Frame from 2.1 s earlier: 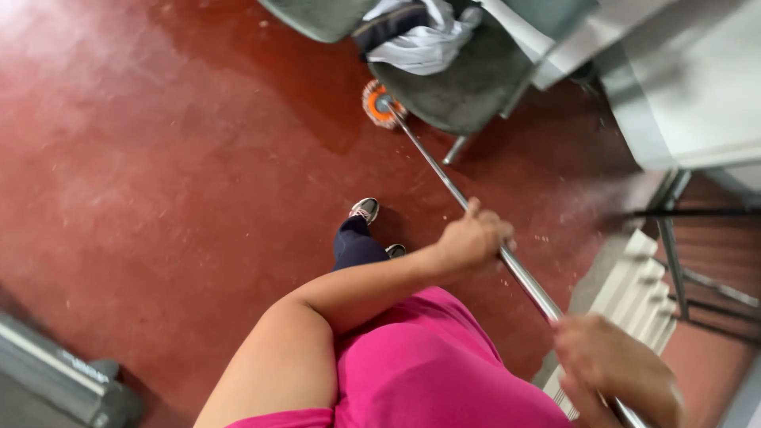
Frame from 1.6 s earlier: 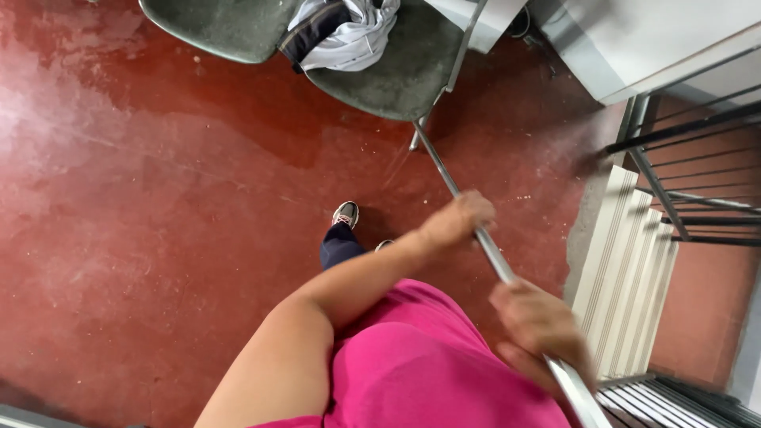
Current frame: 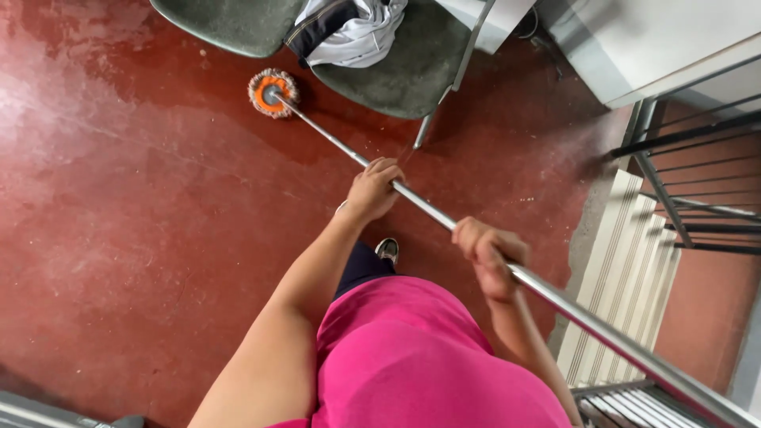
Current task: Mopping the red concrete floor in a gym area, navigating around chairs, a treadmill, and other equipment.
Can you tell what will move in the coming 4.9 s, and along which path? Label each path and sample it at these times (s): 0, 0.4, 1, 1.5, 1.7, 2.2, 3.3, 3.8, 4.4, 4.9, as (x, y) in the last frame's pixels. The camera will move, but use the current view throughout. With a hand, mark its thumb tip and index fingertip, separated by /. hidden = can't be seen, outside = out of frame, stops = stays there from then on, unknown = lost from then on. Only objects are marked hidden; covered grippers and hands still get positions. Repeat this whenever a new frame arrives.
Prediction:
spin mop with orange head and metal handle: (359, 159) (483, 214) (359, 138) (353, 140) (357, 138) (424, 147) (575, 245) (542, 196) (538, 172) (545, 201)
left hand: (399, 193)/(402, 181) (554, 271)/(551, 261) (390, 184)/(393, 159) (393, 185)/(395, 177) (395, 186)/(396, 175) (458, 189)/(462, 173) (543, 282)/(558, 284) (516, 239)/(518, 230) (513, 217)/(504, 208) (506, 241)/(508, 236)
right hand: (483, 248)/(480, 264) (707, 380)/(730, 398) (419, 242)/(422, 252) (392, 217)/(404, 221) (402, 205)/(413, 213) (607, 212)/(587, 195) outside (558, 303)/(549, 319) (528, 255)/(527, 282) (534, 286)/(530, 313)

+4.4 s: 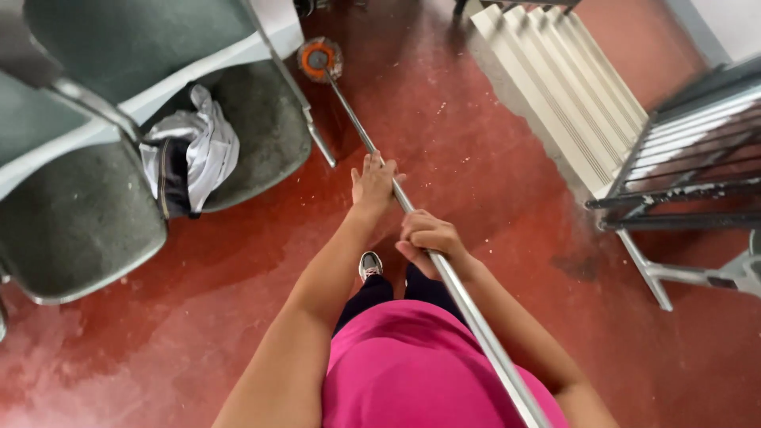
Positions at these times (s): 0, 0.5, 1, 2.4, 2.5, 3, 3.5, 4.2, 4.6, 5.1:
spin mop with orange head and metal handle: (369, 144) (396, 158) (403, 98) (467, 74) (469, 78) (483, 62) (485, 93) (492, 120) (480, 110) (454, 112)
left hand: (404, 176)/(393, 175) (417, 199)/(414, 194) (415, 147)/(418, 138) (463, 139)/(481, 127) (469, 153)/(485, 134) (493, 131)/(491, 129) (535, 140)/(506, 148) (569, 159)/(538, 173) (566, 134)/(547, 129) (519, 129)/(510, 92)
right hand: (396, 242)/(420, 257) (423, 261)/(446, 277) (446, 165)/(467, 186) (523, 150)/(543, 172) (524, 158)/(546, 180) (557, 165)/(582, 182) (708, 161)/(690, 179) outside/(753, 209) (610, 124)/(596, 97) (522, 114)/(504, 138)

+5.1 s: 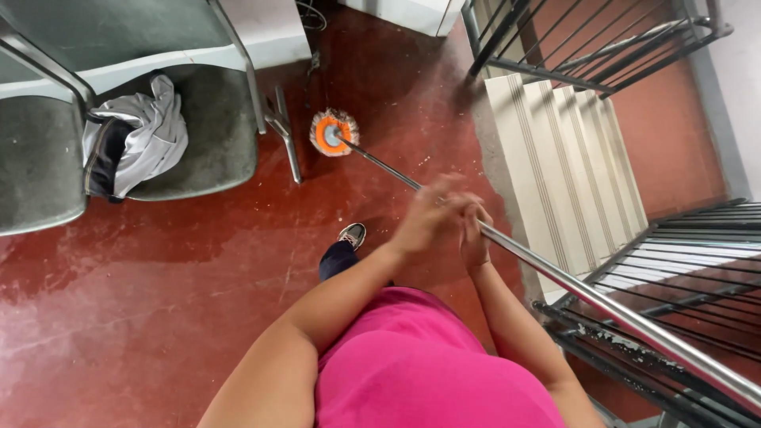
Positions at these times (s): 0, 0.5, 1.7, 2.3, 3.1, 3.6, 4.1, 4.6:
spin mop with orange head and metal handle: (414, 185) (440, 187) (456, 207) (450, 157) (475, 170) (498, 167) (475, 207) (451, 370)
left hand: (471, 224)/(469, 185) (435, 193)/(428, 185) (510, 247)/(512, 222) (470, 196)/(466, 191) (447, 217)/(465, 216) (469, 213)/(481, 214) (445, 240)/(452, 237) (448, 377)/(449, 373)
right hand: (483, 202)/(463, 219) (563, 194)/(541, 234) outside/(651, 405) (509, 311)/(507, 341) (480, 331)/(480, 352) (525, 330)/(517, 349) (481, 369)/(481, 382) outside

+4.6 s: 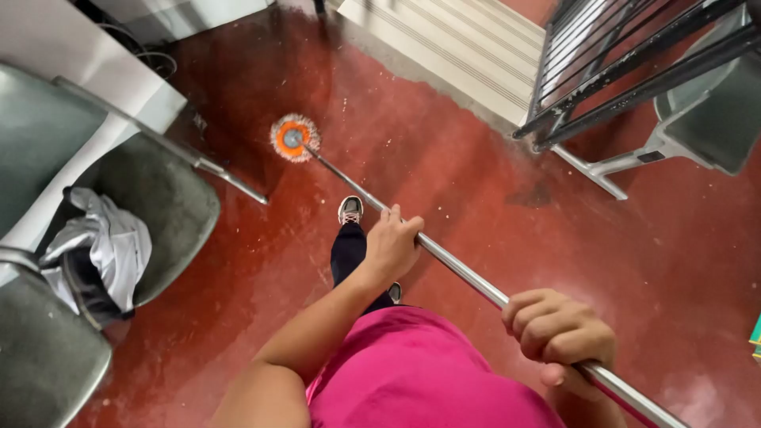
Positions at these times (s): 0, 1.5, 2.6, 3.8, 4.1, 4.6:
spin mop with orange head and metal handle: (373, 202) (397, 147) (513, 82) (288, 296) (234, 347) (378, 217)
left hand: (416, 235)/(413, 230) (445, 190)/(432, 190) (518, 137)/(519, 135) (346, 256)/(342, 264) (292, 298)/(289, 305) (434, 192)/(429, 190)
right hand: (544, 374)/(553, 368) (537, 331)/(560, 343) (685, 213)/(658, 236) (468, 332)/(490, 323) (348, 378)/(378, 369) (670, 133)/(658, 170)

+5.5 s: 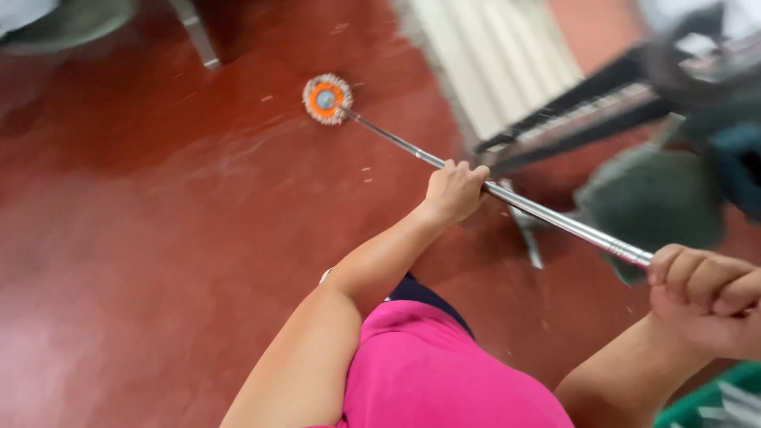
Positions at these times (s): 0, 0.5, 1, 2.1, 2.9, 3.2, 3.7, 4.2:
spin mop with orange head and metal handle: (430, 159) (116, 276) (289, 224) (374, 225) (218, 286) (412, 227) (591, 195) (274, 277)
left hand: (484, 184)/(474, 180) (206, 247)/(203, 248) (357, 219)/(350, 210) (440, 215)/(429, 220) (309, 245)/(303, 244) (465, 227)/(468, 225) (619, 233)/(620, 227) (338, 264)/(328, 273)
right hand: (759, 291)/(724, 305) (201, 342)/(229, 350) (513, 264)/(511, 292) (730, 321)/(710, 328) (414, 360)/(424, 372) outside outside (595, 296)/(620, 306)

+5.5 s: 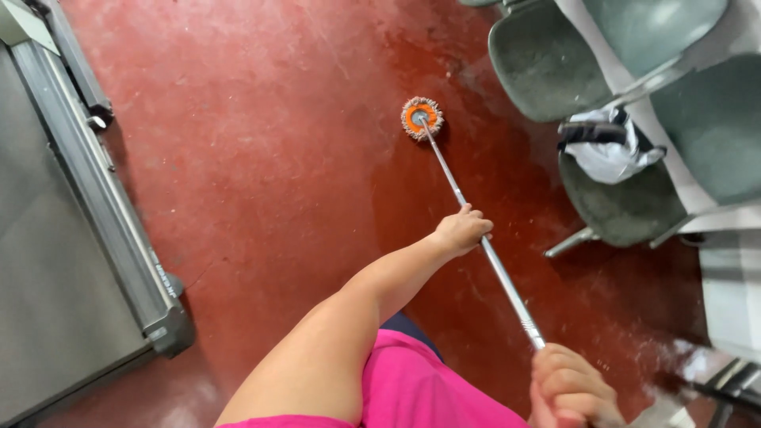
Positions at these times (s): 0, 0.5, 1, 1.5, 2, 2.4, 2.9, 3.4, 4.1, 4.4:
spin mop with orange head and metal handle: (459, 196) (468, 129) (429, 49) outside (258, 59) (245, 18) outside (207, 44) (185, 95) (247, 70)
left hand: (486, 237)/(481, 236) (485, 184)/(485, 174) (465, 114)/(456, 109) (418, 58)/(413, 55) (312, 90)/(310, 100) (309, 59)/(302, 66) (375, 51)/(371, 54) (288, 86)/(283, 85) (249, 115)/(238, 118) (313, 99)/(299, 100)
right hand: (553, 394)/(560, 413) (558, 287)/(547, 294) (458, 149)/(454, 159) (414, 75)/(424, 87) (373, 91)/(383, 96) (350, 46)/(363, 57) (364, 62)/(376, 83) (284, 45)/(315, 64) (225, 111)/(206, 91) (319, 95)/(293, 85)

